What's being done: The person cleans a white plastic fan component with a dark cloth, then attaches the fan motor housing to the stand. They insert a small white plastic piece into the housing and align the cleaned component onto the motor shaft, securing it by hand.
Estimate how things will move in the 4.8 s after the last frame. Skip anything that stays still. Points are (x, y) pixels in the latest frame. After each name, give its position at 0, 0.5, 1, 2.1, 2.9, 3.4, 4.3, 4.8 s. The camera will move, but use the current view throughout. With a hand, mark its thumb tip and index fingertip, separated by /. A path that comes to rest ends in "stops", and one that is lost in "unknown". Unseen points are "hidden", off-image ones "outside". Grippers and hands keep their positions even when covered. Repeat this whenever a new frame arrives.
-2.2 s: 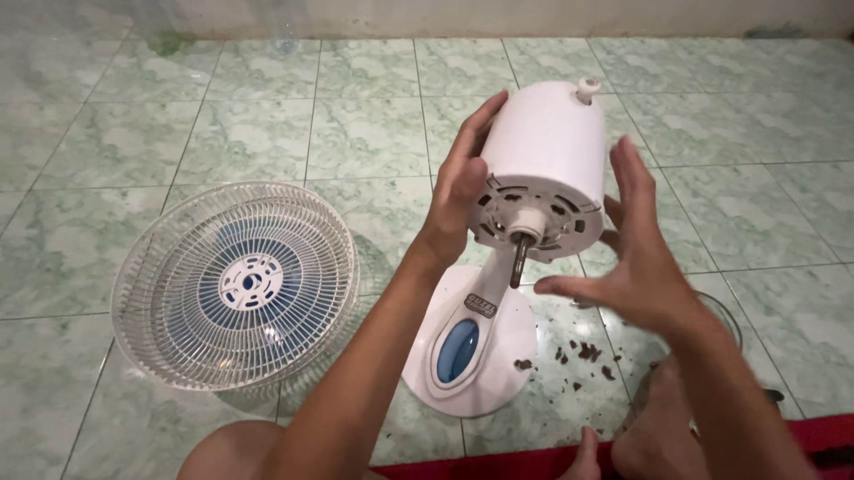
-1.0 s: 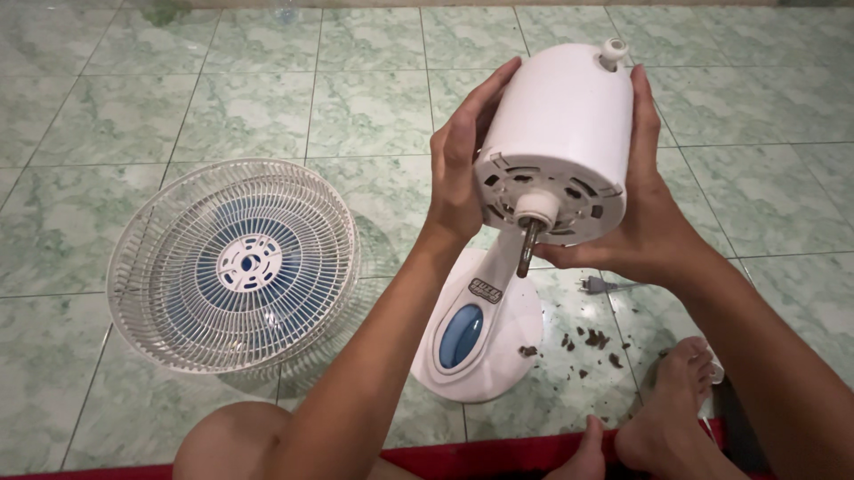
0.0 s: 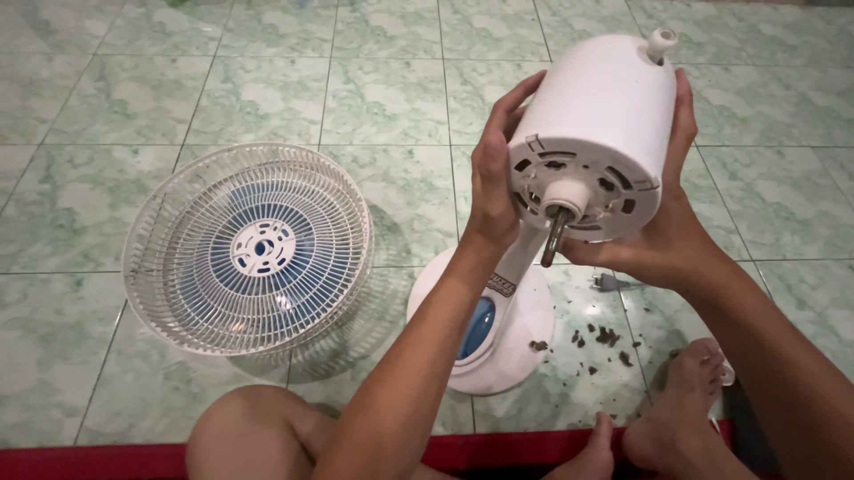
white fan body (motor housing on stand): (570, 187) (571, 186) (561, 187) (571, 186) (590, 192) (626, 214) (579, 148) (604, 153)
left hand: (492, 142)/(537, 83) (538, 151)/(539, 61) (525, 142)/(535, 63) (503, 114)/(533, 55) (537, 226)/(541, 145) (595, 248)/(608, 169) (584, 168)/(506, 84) (600, 174)/(580, 64)
right hand: (555, 248)/(691, 85) (613, 228)/(677, 51) (604, 209)/(649, 53) (599, 261)/(707, 69) (553, 205)/(553, 39) (629, 213)/(587, 70) (711, 222)/(734, 193) (618, 183)/(616, 169)

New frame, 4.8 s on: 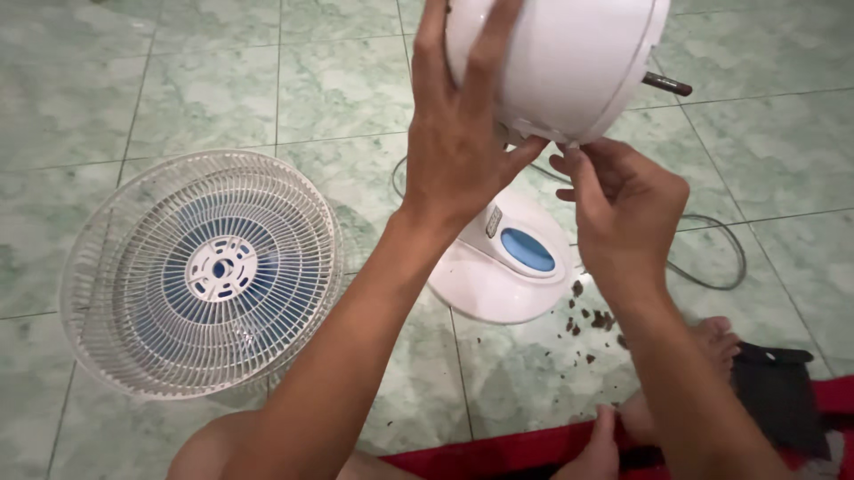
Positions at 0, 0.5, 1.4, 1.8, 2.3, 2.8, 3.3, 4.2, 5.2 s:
white fan body (motor housing on stand): (554, 117) (552, 118) (537, 116) (535, 120) (529, 111) (515, 109) (489, 102) (483, 98) (481, 97)
left hand: (555, 142)/(501, 11) (566, 137)/(514, 13) (556, 147)/(479, 11) (556, 145)/(480, 7) (558, 150)/(436, 5) (504, 152)/(452, 108) (472, 154)/(464, 113) (485, 142)/(459, 69) (510, 151)/(493, 98)
right hand: (575, 151)/(572, 135) (576, 148)/(578, 125) (591, 177)/(571, 136) (582, 179)/(563, 137) (618, 98)/(604, 80) (579, 107)/(562, 77) (542, 130)/(532, 106) (506, 159)/(524, 25) (523, 120)/outside

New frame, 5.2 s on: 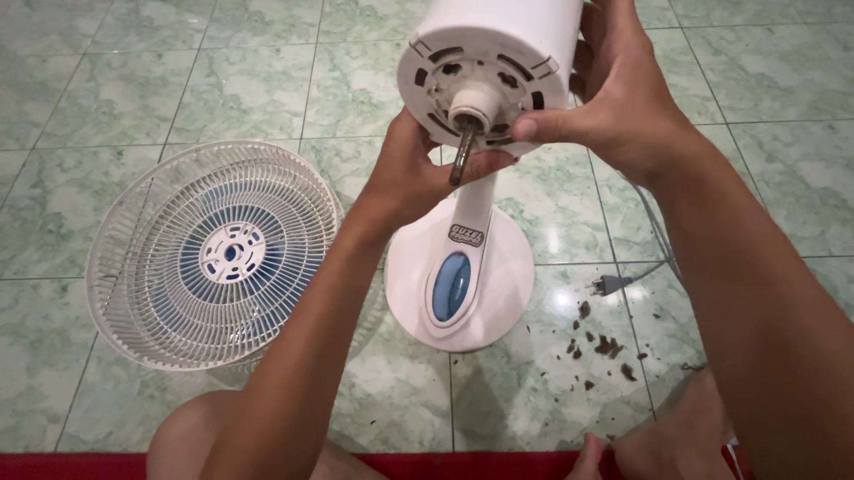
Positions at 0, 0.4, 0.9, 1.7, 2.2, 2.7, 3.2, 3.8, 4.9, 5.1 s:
white fan body (motor housing on stand): (478, 109) (478, 108) (486, 108) (498, 98) (500, 106) (501, 95) (499, 98) (502, 101) (491, 135) (491, 135)
left hand: (506, 165)/(494, 110) (504, 167)/(492, 114) (504, 165)/(487, 109) (493, 166)/(405, 8) (459, 118)/(439, 4) (461, 132)/(425, 9) (458, 129)/(425, 14) (461, 136)/(428, 22) (570, 295)/(560, 293) (601, 337)/(594, 328)
right hand: (513, 136)/outside (511, 135)/outside (535, 157)/outside (541, 133)/outside (540, 126)/outside (546, 130)/outside (540, 127)/(592, 20) (536, 135)/(594, 38) (627, 242)/(639, 268) (715, 317)/(719, 322)

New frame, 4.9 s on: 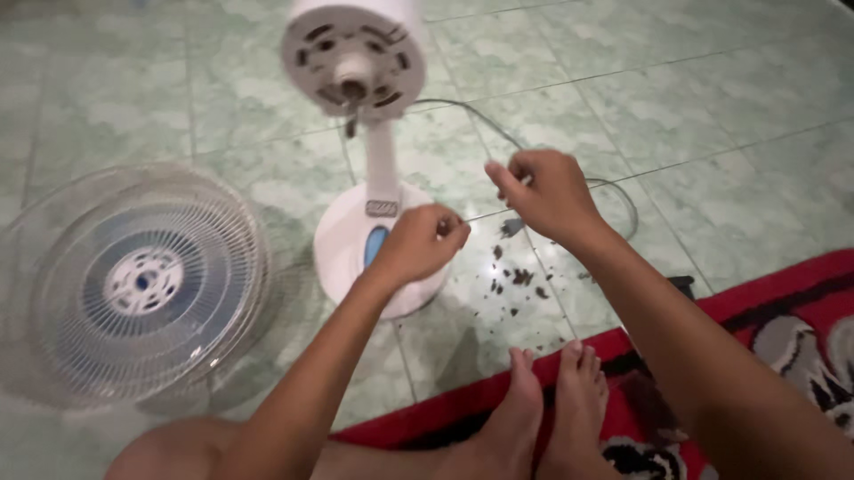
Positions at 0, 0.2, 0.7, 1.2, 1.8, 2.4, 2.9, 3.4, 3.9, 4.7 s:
white fan body (motor housing on stand): (363, 100) (363, 100) (363, 100) (363, 100) (363, 100) (374, 78) (391, 106) (379, 84) (380, 91) (388, 85)
small metal screw: hidden hidden hidden (586, 281) (513, 170) (382, 69) (416, 56) (442, 16) (426, 10) (426, 17)
left hand: (466, 230)/(459, 232) (501, 260)/(496, 257) (580, 287)/(582, 274) (584, 283)/(583, 264) (422, 180)/(407, 161) (388, 127)/(385, 104) (388, 144)/(366, 105) (352, 124)/outside (355, 73)/outside (338, 72)/outside
right hand: (495, 173)/(511, 193) (581, 221)/(585, 225) (599, 288)/(602, 280) (594, 279)/(601, 279) (518, 172)/(516, 170) (395, 76)/(396, 72) (425, 61)/(429, 59) (458, 16)/(459, 16) (435, 15)/(438, 11) (434, 23)/(434, 21)

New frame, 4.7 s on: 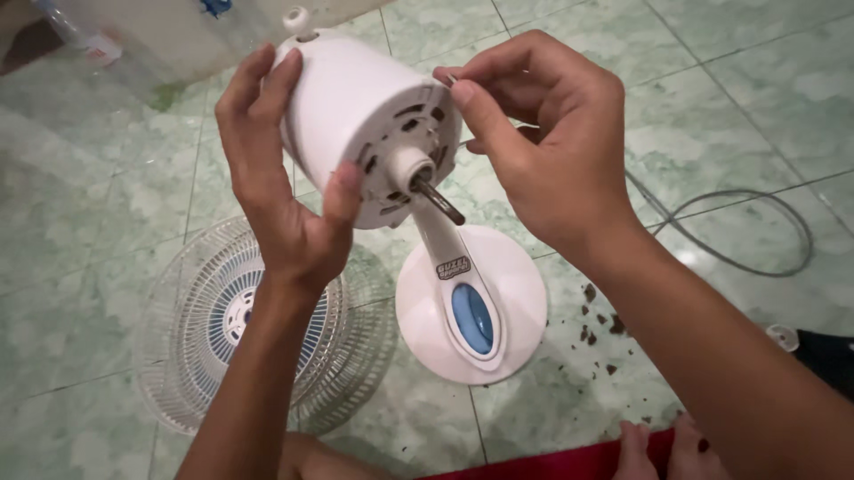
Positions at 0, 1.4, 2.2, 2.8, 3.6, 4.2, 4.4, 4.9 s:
white fan body (motor housing on stand): (406, 171) (395, 169) (413, 176) (382, 173) (324, 189) (325, 146) (333, 92) (380, 71)
small metal screw: (451, 80) (425, 127) (475, 99) (417, 136) (405, 119) (383, 79) (376, 39) (412, 23)
left hand: (352, 162)/(292, 72) (333, 163)/(281, 69) (391, 235)/(322, 189) (452, 227)/(440, 213) (357, 142)/(305, 58) (325, 82)/(290, 8) (310, 29)/outside (369, 115)/(356, 45)
right hand: (461, 86)/(463, 82) (431, 141)/(427, 133) (481, 108)/(477, 95) (430, 147)/(424, 124) (416, 125)/(409, 109) (392, 84)/(389, 62) (386, 48)/(387, 32) (424, 44)/(431, 23)

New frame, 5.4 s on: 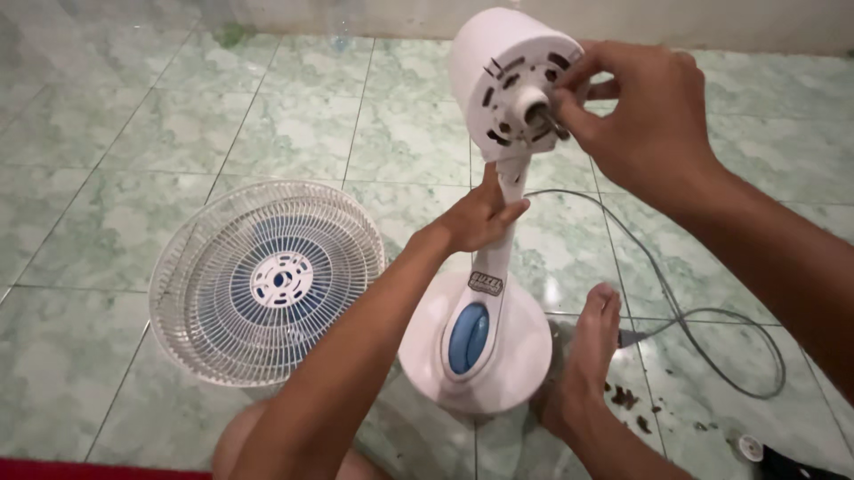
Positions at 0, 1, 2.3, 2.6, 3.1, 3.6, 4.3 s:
white fan body (motor housing on stand): (523, 123) (495, 150) (503, 156) (500, 157) (505, 160) (538, 161) (574, 153)
small metal screw: (552, 91) (528, 127) (542, 138) (543, 139) (541, 145) (546, 139) (556, 120)
left hand: (526, 205)/(500, 155) (509, 233)/(473, 177) (510, 234)/(476, 187) (517, 244)/(495, 188) (484, 225)/(484, 205) (479, 166)/(422, 59) (498, 145)/(452, 58)
right hand: (558, 97)/(564, 86) (537, 130)/(539, 117) (547, 143)/(553, 133) (548, 149)/(556, 136) (548, 157)/(553, 143) (551, 148)/(557, 135) (562, 128)/(566, 120)

